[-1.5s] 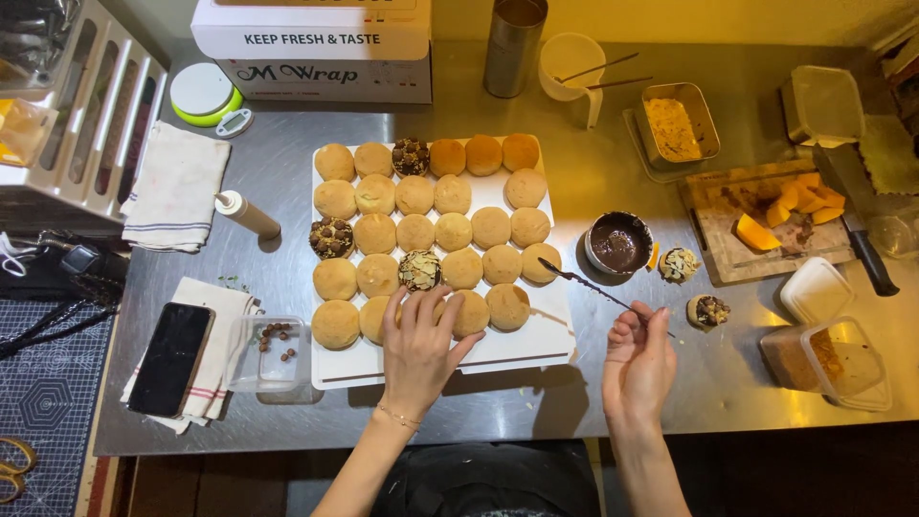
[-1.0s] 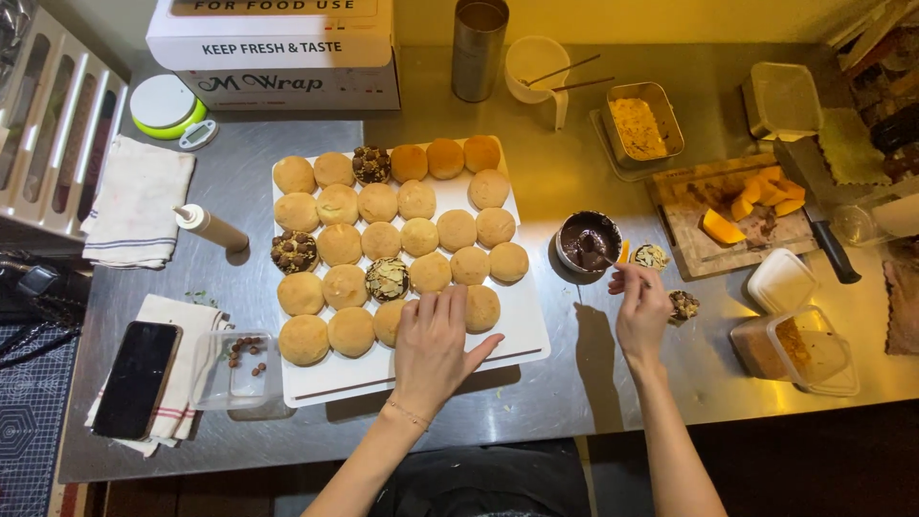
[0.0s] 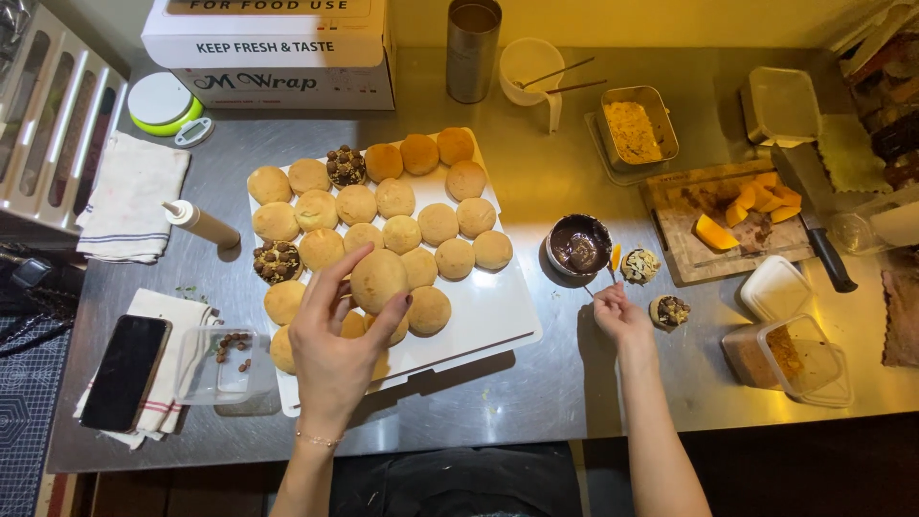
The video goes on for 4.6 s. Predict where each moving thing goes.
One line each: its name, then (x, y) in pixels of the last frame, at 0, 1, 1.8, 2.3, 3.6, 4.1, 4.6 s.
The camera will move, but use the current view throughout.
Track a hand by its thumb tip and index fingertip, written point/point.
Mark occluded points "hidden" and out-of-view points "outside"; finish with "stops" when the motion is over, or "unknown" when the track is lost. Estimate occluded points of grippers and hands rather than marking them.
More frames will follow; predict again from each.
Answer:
long metal spoon coated in chocolate: (609, 273) (498, 334) (539, 296) (581, 300) (599, 283) (612, 255) (618, 260)
plain golden bun: (379, 280) (366, 296) (445, 302) (474, 300) (464, 307) stops
left hand: (409, 298)/(367, 247) (391, 315)/(352, 265) (468, 326)/(427, 276) (496, 305)/(463, 289) (660, 411)/(650, 346) unknown
right hand: (619, 298)/(621, 283) (519, 371)/(505, 352) (577, 306)/(563, 304) (647, 306)/(610, 309) (658, 297)/(625, 295) (601, 277)/(610, 270) (669, 282)/(677, 245)

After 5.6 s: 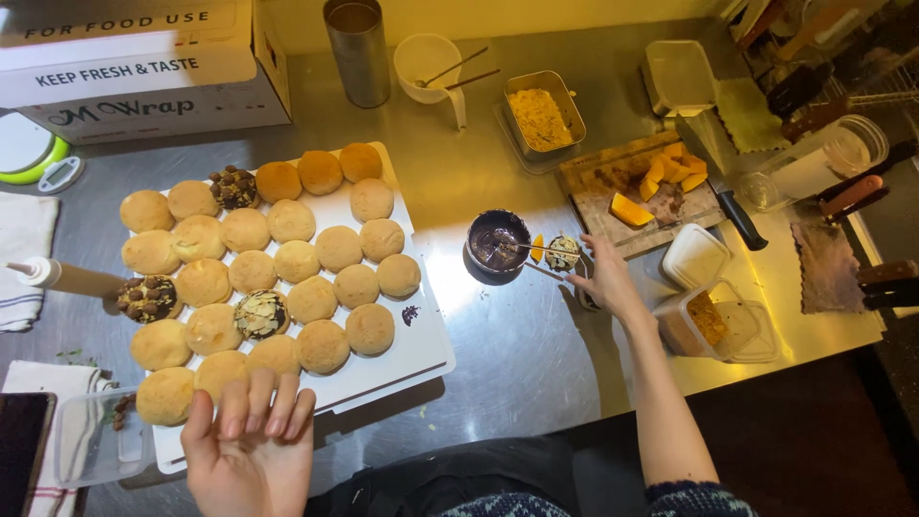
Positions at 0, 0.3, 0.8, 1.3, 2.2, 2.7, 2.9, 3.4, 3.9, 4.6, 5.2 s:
chocolate bun with almond flakes: (563, 253) (561, 249) (622, 243) (482, 277) (482, 334) (488, 330) stops
chocolate bun with nut topping: (587, 296) (587, 296) (587, 296) (587, 296) (587, 296) (591, 292) (594, 293) (439, 308) (413, 317) (413, 310) (413, 310)
left hand: (198, 394)/(230, 444) (182, 417)/(224, 453) (104, 453)/(171, 465) (58, 498)/(108, 459) (205, 442)/(229, 416) (148, 452)/(170, 427) (153, 443)/(171, 423) (343, 368)/(323, 353) (387, 343)/(371, 316) (389, 341)/(360, 303) (425, 275)/(386, 243)
right hand: (562, 277)/(580, 236) (543, 263)/(574, 226) (603, 260)/(639, 209) (479, 307)/(482, 237) (478, 350)/(487, 303) (577, 304)/(618, 280) (577, 306)/(607, 270) (436, 334)/(453, 271) (405, 346)/(423, 279) (453, 349)/(469, 303) (550, 238)/(533, 242)

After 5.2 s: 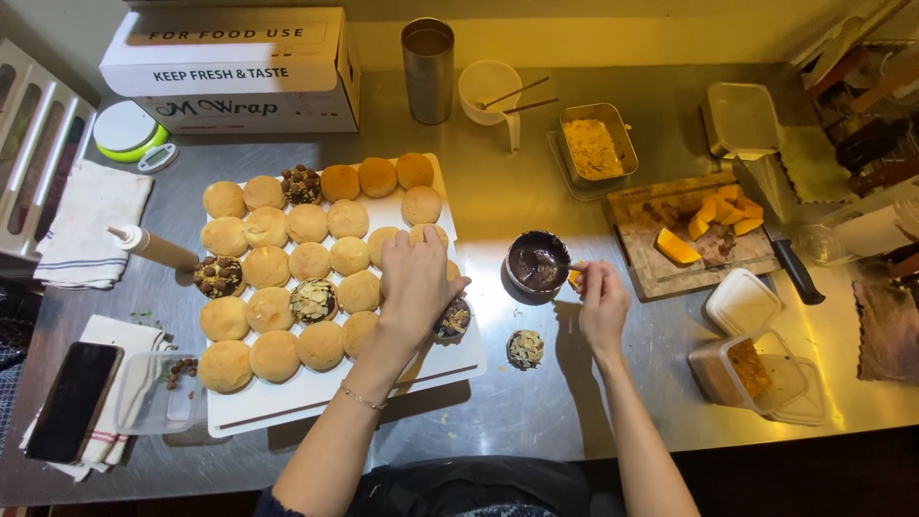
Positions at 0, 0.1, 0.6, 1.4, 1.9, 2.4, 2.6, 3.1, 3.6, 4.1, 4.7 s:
long metal spoon coated in chocolate: (569, 267) (563, 282) (585, 283) (468, 295) (455, 291) (489, 274) (494, 272) (479, 223) (462, 239) (558, 238) (462, 276)
plain golden bun: (447, 274) (448, 277) (448, 264) (332, 231) (361, 225) (377, 236) (385, 240) (445, 275) (438, 282) stops
plain golden bun: (429, 237) (429, 237) (429, 237) (429, 237) (429, 237) (429, 237) (429, 237) (429, 237) (429, 237) (433, 248) (354, 204)
left hand: (466, 289)/(434, 253) (465, 290)/(436, 253) (463, 271)/(432, 240) (315, 223)/(330, 206) (369, 237)/(349, 205) (380, 243)/(354, 216) (400, 246)/(366, 231) (465, 286)/(428, 262) (436, 276)/(415, 264) (452, 260)/(421, 215) (370, 197)/(344, 187)
right hand: (593, 268)/(575, 271) (565, 285)/(554, 285) (632, 302)/(612, 294) (525, 307)/(502, 311) (513, 314)/(494, 311) (556, 281)/(539, 282) (534, 286)/(527, 284) (525, 234)/(513, 233) (511, 250)/(498, 249) (634, 261)/(605, 255) (488, 297)/(474, 291)

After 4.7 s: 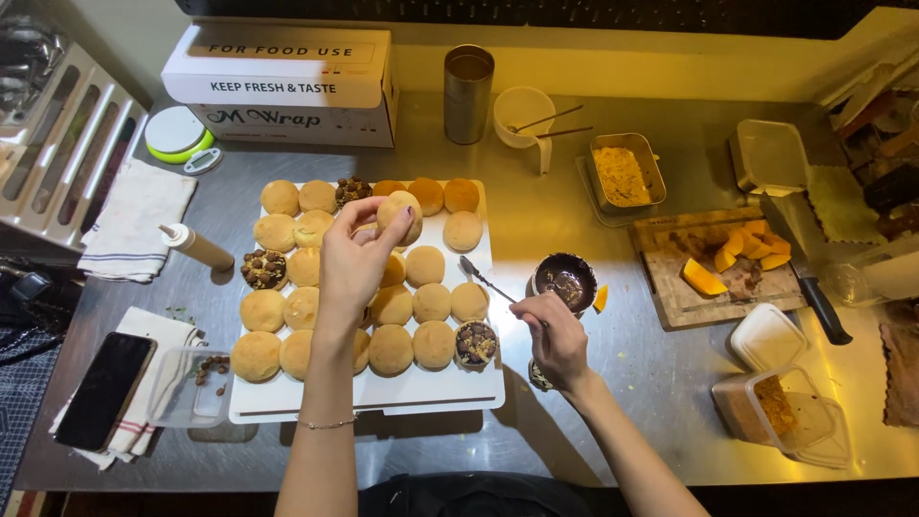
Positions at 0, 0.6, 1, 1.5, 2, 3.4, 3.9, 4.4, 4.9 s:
long metal spoon coated in chocolate: (503, 293) (499, 290) (526, 272) (540, 228) (487, 218) (598, 310) (576, 232) (428, 237) (436, 233)
plain golden bun: (399, 217) (413, 216) (430, 226) (466, 259) (460, 265) stops
plain golden bun: (462, 231) (462, 231) (462, 231) (462, 231) (462, 231) (343, 255) (269, 306) (267, 299) (284, 297)
left hand: (416, 212)/(389, 201) (429, 217)/(399, 203) (447, 229)/(415, 207) (483, 264)/(446, 236) (461, 249)/(441, 245) (352, 263)/(326, 236) (283, 319)/(263, 289) (294, 315)/(271, 284) (306, 315)/(283, 283)
right hand: (521, 315)/(506, 308) (531, 316)/(511, 308) (585, 290)/(558, 287) (583, 261)/(569, 256) (536, 241)/(520, 236) (635, 341)/(623, 332) (638, 250)/(620, 251) (453, 253)/(448, 251) (472, 243)/(462, 247)

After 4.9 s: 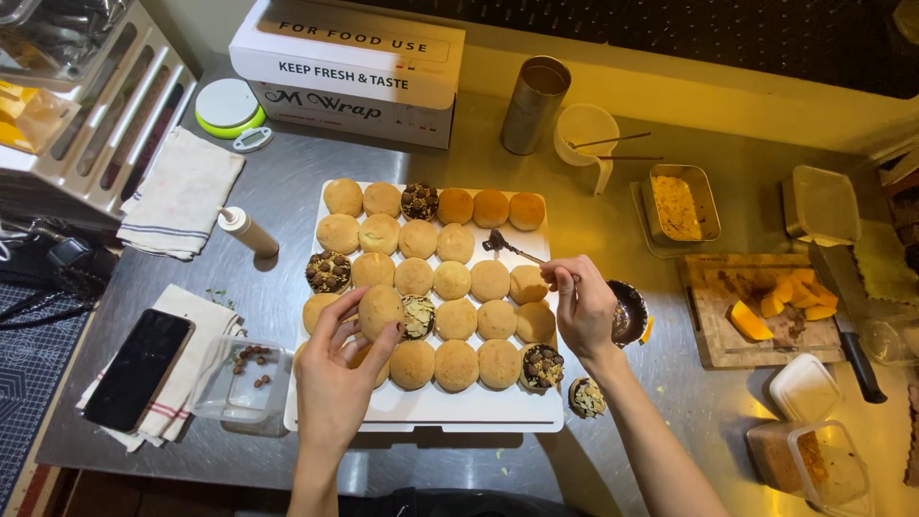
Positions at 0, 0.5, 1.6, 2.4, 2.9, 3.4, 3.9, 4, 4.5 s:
long metal spoon coated in chocolate: (528, 257) (564, 244) (568, 267) (670, 282) (661, 343) stops
chocolate bun with almond flakes: (586, 398) (586, 398) (586, 398) (586, 398) (586, 398) (593, 396) (605, 299) (543, 250) (498, 237)
plain golden bun: (381, 312) (390, 315) (418, 324) (418, 327) (427, 329) (422, 330) (421, 324) (425, 325) (407, 327)
left hand: (393, 330)/(367, 292) (404, 332)/(377, 293) (432, 344)/(408, 301) (431, 347)/(406, 303) (436, 350)/(412, 305) (431, 347)/(408, 305) (432, 344)/(408, 302) (437, 346)/(412, 304) (419, 346)/(393, 305)
right hand: (562, 271)/(546, 272) (633, 255)/(607, 255) (606, 293)/(585, 286) (727, 323)/(701, 311) (652, 395)/(662, 379) (580, 413)/(612, 368) (588, 327)/(622, 256) (533, 279)/(562, 210) (478, 259)/(513, 195)

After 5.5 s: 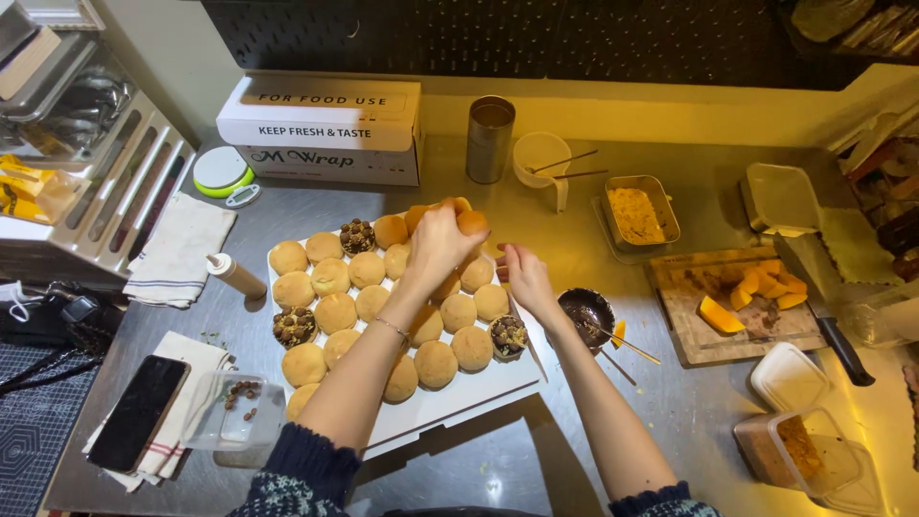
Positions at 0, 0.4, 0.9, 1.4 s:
plain golden bun: (470, 225) (467, 234) (457, 239) (443, 234)
left hand: (483, 234)/(460, 216) (484, 240)/(453, 217) (242, 391)/(246, 375) (240, 426)/(272, 403)
right hand: (504, 246)/(494, 247) (495, 232)/(488, 233) (460, 239)/(465, 225) (487, 213)/(474, 199)

